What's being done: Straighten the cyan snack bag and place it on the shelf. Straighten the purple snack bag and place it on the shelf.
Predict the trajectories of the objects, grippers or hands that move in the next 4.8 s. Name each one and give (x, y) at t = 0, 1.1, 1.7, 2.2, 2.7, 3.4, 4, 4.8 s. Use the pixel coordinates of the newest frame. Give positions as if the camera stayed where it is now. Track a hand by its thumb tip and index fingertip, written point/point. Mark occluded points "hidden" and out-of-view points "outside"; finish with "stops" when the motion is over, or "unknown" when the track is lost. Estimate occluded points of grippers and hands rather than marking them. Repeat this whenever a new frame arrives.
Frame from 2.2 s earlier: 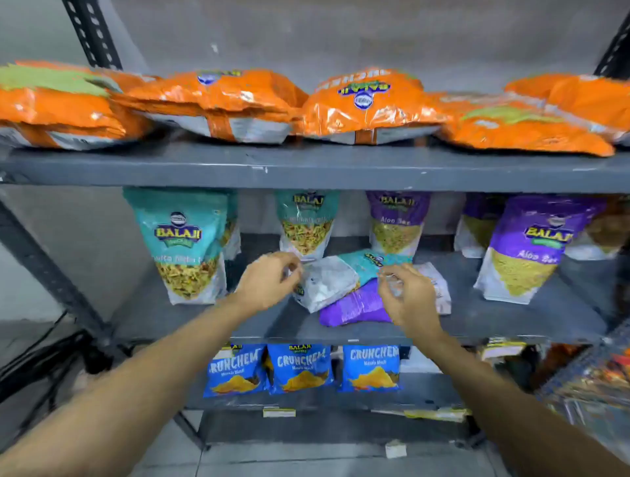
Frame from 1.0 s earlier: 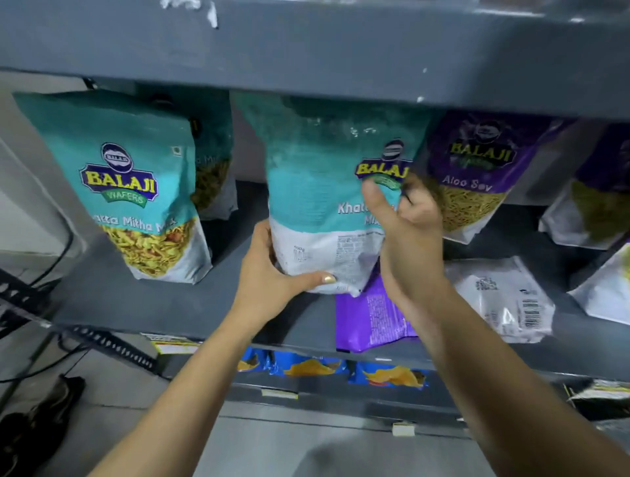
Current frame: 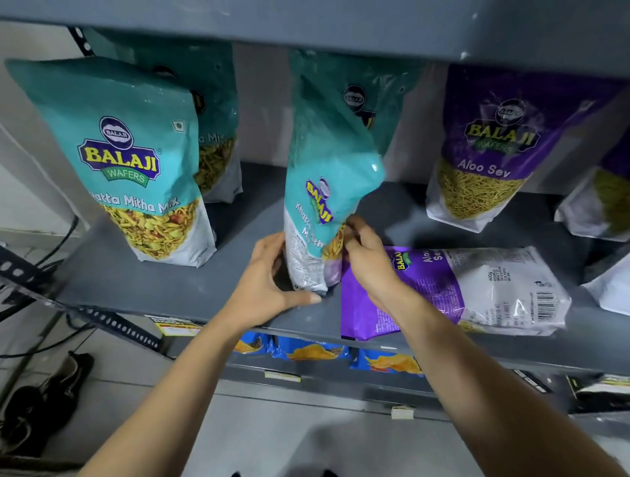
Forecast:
purple Aloo Sev snack bag: (451, 290) (451, 290) (451, 290) (501, 284) (505, 222) (489, 214) (483, 225) (515, 223)
left hand: (319, 300)/(298, 237) (267, 126)/(258, 113) (461, 307)/(481, 362) (487, 296)/(489, 311) (492, 253)/(464, 228) (442, 246)/(427, 254) (477, 334)/(459, 267) (530, 158)/(518, 134)
right hand: (342, 231)/(331, 221) (376, 108)/(378, 92) (479, 255)/(490, 270) (540, 282)/(550, 292) (501, 290)/(517, 271) (588, 213)/(529, 213) (493, 295)/(490, 243) outside

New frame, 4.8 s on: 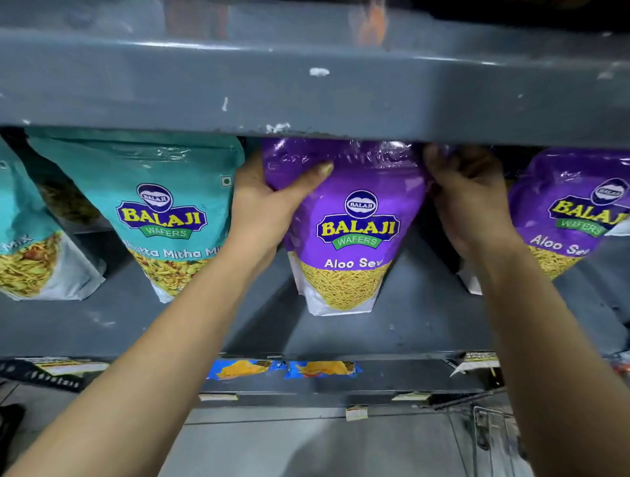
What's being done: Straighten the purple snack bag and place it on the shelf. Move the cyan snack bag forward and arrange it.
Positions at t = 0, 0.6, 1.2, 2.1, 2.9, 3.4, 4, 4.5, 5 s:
purple Aloo Sev snack bag: (352, 228) (386, 250) (391, 246) (377, 260) stops
cyan Khatta Mitha snack bag: (31, 231) (31, 231) (31, 231) (31, 231) (31, 231) (33, 212) outside outside hidden
left hand: (329, 172)/(317, 153) (361, 335)/(340, 285) (315, 347)/(292, 288) (150, 294)/(112, 253) (126, 322)/(113, 291) (5, 290)/(5, 253) outside (24, 373)/(11, 367) (436, 358)/(445, 344)
right hand: (425, 145)/(424, 150) (382, 330)/(389, 280) (384, 350)/(397, 285) (200, 313)/(233, 257) (199, 338)/(241, 300) (34, 299)/(100, 243) (28, 340)/(55, 306) (124, 386)/(118, 380) (519, 320)/(549, 313)

